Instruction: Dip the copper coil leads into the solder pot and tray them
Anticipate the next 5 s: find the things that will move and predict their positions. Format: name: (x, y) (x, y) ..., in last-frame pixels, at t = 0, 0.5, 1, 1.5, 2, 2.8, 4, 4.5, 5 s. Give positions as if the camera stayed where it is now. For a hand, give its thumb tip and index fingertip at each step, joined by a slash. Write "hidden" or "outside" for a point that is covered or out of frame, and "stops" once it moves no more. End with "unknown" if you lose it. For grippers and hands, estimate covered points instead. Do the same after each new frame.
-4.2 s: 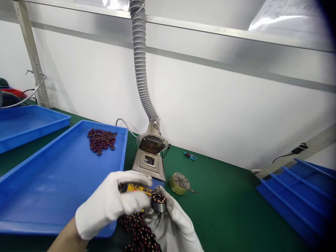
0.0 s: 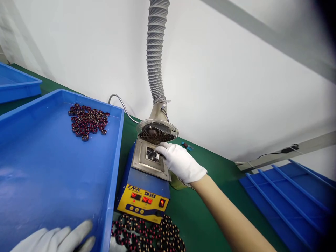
copper-wound stator coil: (159, 152) (159, 152) (178, 153) (82, 177) (108, 128) stops
copper-wound stator coil: hidden hidden hidden hidden hidden (174, 243) hidden hidden outside
right hand: (164, 153)/(155, 151) (164, 152)/(156, 149) (175, 163)/(171, 152) (62, 185)/(64, 183) (153, 222)/(144, 207) outside/(243, 232) unknown

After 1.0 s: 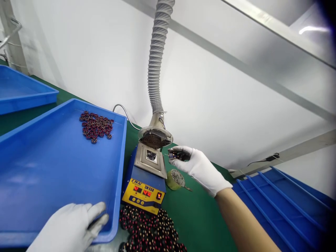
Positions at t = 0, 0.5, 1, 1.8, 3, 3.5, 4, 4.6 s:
copper-wound stator coil: (174, 156) (89, 176) (114, 133) stops
copper-wound stator coil: hidden hidden hidden (168, 207) (207, 234) (197, 224) (185, 221) (184, 227)
right hand: (170, 160)/(168, 152) (79, 177)/(81, 175) (155, 187)/(151, 175) (220, 214)/(208, 194) (210, 227)/(217, 230) (188, 228)/(187, 200) (183, 218)/(177, 198) (182, 209)/(173, 201)

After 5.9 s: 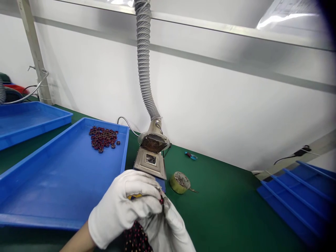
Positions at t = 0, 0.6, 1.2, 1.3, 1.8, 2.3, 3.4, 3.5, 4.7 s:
copper-wound stator coil: (161, 202) (156, 198) (161, 202) (164, 204) (160, 198) (158, 202) (150, 206) (151, 205) (158, 211)
left hand: (160, 207)/(163, 202) (156, 205)/(165, 194) (157, 211)/(171, 199) (151, 205)/(170, 199) (160, 203)/(169, 193) (154, 205)/(160, 196) (143, 179)/(144, 184) (142, 186)/(145, 182) (169, 198)/(170, 195)
right hand: (162, 189)/(152, 187) (164, 197)/(155, 190) (169, 205)/(163, 199) (170, 203)/(163, 196) (160, 190)/(158, 191) (156, 193)/(157, 191) (153, 195)/(150, 193) (154, 193)/(152, 191) (154, 210)/(162, 221)

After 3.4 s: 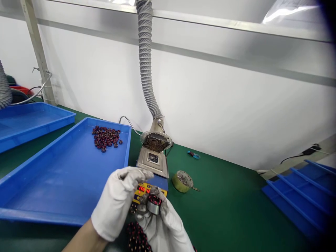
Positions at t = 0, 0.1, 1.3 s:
copper-wound stator coil: (154, 204) (155, 203) (161, 208)
left hand: (146, 177)/(147, 182) (146, 184)/(149, 180) (172, 196)/(174, 193)
right hand: (156, 193)/(154, 191) (157, 191)/(155, 189) (157, 208)/(165, 218)

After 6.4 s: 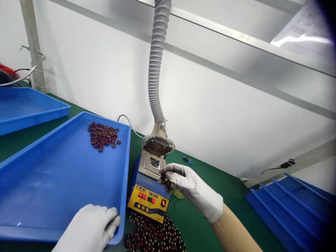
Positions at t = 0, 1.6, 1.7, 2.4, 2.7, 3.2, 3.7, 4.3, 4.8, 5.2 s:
copper-wound stator coil: hidden hidden hidden (163, 211) (201, 205) (188, 215) (191, 220) (185, 212) stops
left hand: (114, 217)/(115, 222) outside outside (158, 213)/(161, 216) (192, 214)/(201, 207) (187, 221)/(189, 203) (186, 221)/(191, 209) (177, 215)/(184, 201) (188, 222)/(187, 208) (179, 217)/(186, 205)

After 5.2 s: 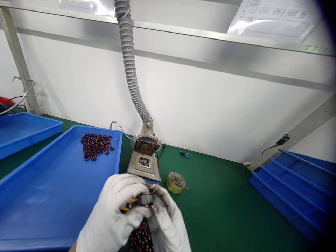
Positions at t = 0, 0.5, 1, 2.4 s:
copper-wound stator coil: (146, 199) (145, 195) (146, 203) (144, 206)
left hand: (145, 205)/(149, 192) (138, 196)/(146, 197) (146, 208)/(153, 195) (138, 197)/(140, 181)
right hand: (154, 197)/(150, 188) (146, 199)/(146, 187) (155, 200)/(143, 191) (141, 209)/(147, 212)

